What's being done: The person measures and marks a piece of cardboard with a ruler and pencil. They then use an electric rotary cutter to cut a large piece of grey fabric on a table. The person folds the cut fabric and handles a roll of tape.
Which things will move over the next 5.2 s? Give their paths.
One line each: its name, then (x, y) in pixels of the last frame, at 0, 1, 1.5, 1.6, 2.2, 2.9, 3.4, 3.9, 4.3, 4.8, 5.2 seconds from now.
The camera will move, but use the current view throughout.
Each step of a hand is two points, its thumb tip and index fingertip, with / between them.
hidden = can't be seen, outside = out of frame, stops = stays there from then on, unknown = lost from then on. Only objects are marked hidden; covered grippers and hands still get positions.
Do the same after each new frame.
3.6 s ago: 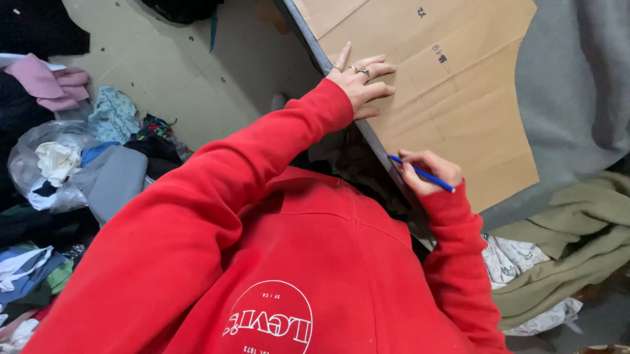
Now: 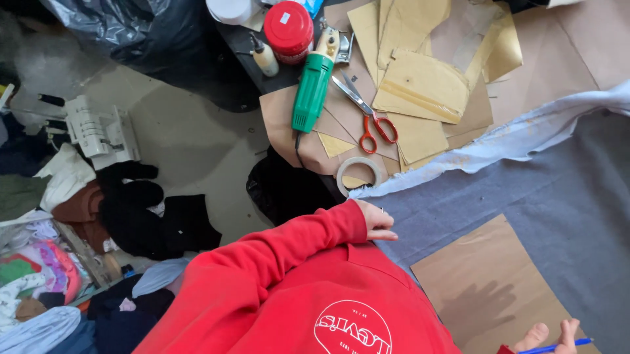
blue pen: (556, 347) (542, 348) (514, 320) (473, 293) (325, 288) (308, 180) (277, 137) (164, 269) (177, 350) outside outside
pink measuring tape: hidden hidden hidden hidden (286, 147) (286, 147) (267, 122) (167, 216) (169, 260) outside outside
left hand: (396, 238)/(381, 229) (400, 228)/(382, 219) (381, 262)/(361, 256) (367, 275)/(348, 272) (293, 340)/(288, 349) (244, 279)/(242, 286) (260, 272)/(263, 270) (164, 195)/(185, 199) (165, 176)/(172, 179) outside outside
right hand: (547, 325)/(568, 326) (533, 323)/(556, 325) (501, 300)/(519, 290) (460, 281)/(466, 263) (311, 290)/(303, 281) (305, 167)/(303, 168) (272, 138)/(272, 137) (148, 299)/(153, 293) outside outside outside

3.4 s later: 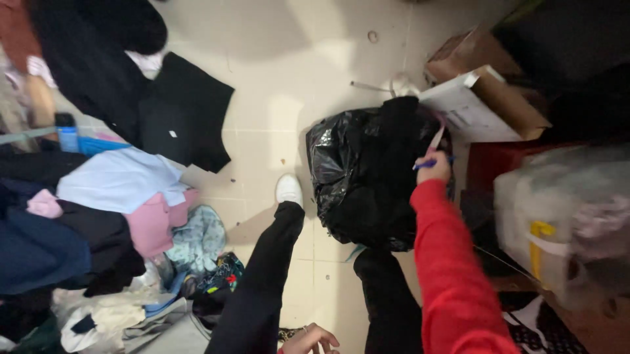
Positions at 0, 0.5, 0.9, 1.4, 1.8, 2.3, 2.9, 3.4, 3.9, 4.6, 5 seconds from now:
blue pen: (431, 163) outside outside outside outside outside outside outside outside outside outside
pink measuring tape: (436, 136) (342, 323) outside outside outside outside outside outside outside outside outside
left hand: (333, 347)/(334, 344) (329, 238)/(367, 287) (331, 182)/(333, 190) outside unknown
right hand: (423, 157)/(426, 159) outside outside outside outside outside outside outside outside outside outside

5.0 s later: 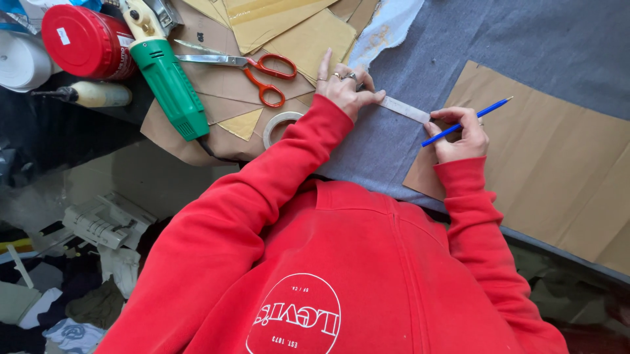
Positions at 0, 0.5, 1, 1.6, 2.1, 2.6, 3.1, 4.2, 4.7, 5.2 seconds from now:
blue pen: (468, 121) (425, 112) (421, 116) (523, 71) (495, 57) (438, 32) (430, 31) (410, 51) outside outside
large brown cardboard pattern: (546, 167) (546, 167) (546, 167) (575, 162) (573, 155) (537, 142) (527, 138) (539, 141) (539, 141) (536, 160)
pink measuring tape: (399, 106) (393, 97) (392, 98) (284, 10) (311, 143) (312, 145) (312, 145) (312, 145) (312, 145) (315, 160)
left hand: (368, 92)/(381, 97) (374, 93)/(382, 95) (370, 90)/(383, 93) (280, 26)/(278, 5) (305, 127)/(303, 123) (328, 165)/(350, 159) (344, 173)/(364, 163) (346, 178)/(363, 156) (344, 175)/(362, 164) (341, 193)/(352, 196)
right hand: (428, 123)/(443, 114) (406, 105)/(403, 102) (398, 109)/(400, 105) (505, 63)/(506, 53) (470, 73)/(484, 62) (424, 35)/(437, 28) (415, 35)/(427, 27) (400, 64)/(403, 57) outside (560, 99)/(603, 82)

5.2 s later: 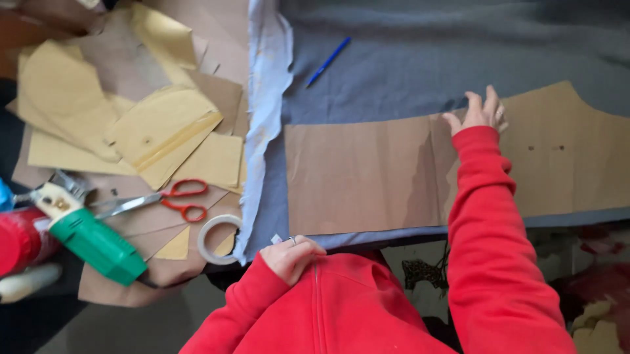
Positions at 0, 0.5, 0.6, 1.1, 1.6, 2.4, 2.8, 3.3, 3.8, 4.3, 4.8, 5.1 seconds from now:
large brown cardboard pattern: (448, 169) (495, 203) (523, 233) (570, 317) outside outside outside stops
pink measuring tape: (277, 240) hidden hidden hidden hidden hidden outside (554, 328) outside outside (97, 122) (79, 125)
green electric rotary cutter: (87, 234) (87, 234) (87, 234) (87, 234) (87, 234) (87, 234) (87, 234) (87, 234) (87, 234) (87, 234) (84, 255) (83, 264)
left hand: (309, 259)/(320, 258) (362, 275)/(370, 276) (372, 276)/(380, 276) (468, 319)/(475, 320) (555, 345)/(558, 346) (584, 352)/(589, 353) outside outside outside outside (24, 206)/(1, 172) (110, 254)/(86, 246)
right hand: (447, 117)/(466, 96) (461, 159)/(489, 150) (482, 200)/(512, 193) outside outside outside (542, 333)/(551, 314) (575, 336)/(570, 331) outside (489, 331)/(465, 314) (414, 271)/(394, 258) (371, 252)/(354, 239)

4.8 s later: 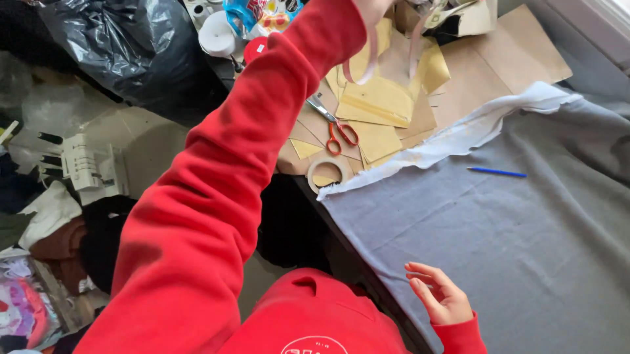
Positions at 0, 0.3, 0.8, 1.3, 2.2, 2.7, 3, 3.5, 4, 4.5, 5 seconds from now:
pink measuring tape: (394, 54) (368, 49) (368, 49) (368, 49) (368, 49) hidden hidden hidden hidden hidden hidden
green electric rotary cutter: (294, 97) (299, 84) (295, 85) (288, 100) outside outside outside outside outside outside outside
left hand: (387, 41)/(395, 28) (306, 96)/(302, 82) (306, 83)/(286, 79) (298, 100)/(282, 92) outside outside outside outside outside outside outside
right hand: (413, 284)/(410, 267) (400, 251)/(398, 236) (369, 230)/(366, 216) (358, 213)/(353, 202) outside outside outside outside outside outside outside

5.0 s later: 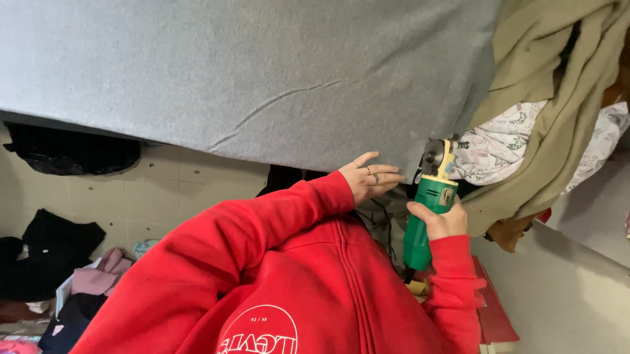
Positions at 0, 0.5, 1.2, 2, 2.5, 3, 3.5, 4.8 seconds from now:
green electric rotary cutter: (433, 197) (446, 168) (468, 115) (498, 64) (482, 53) (466, 47) (447, 32) (407, 1)
left hand: (376, 191)/(396, 183) (378, 193)/(390, 192) (377, 193)/(381, 186) (391, 220)/(393, 210) (393, 205)/(398, 196) (379, 192)/(384, 184) (373, 188)/(380, 178) (359, 187)/(369, 174)
right hand: (413, 202)/(427, 195) (427, 172)/(438, 168) (451, 117)/(459, 117) (506, 93)/(497, 52) (495, 81)/(477, 43) (479, 74)/(465, 35) (460, 62)/(444, 20) (403, 29)/(416, 7)

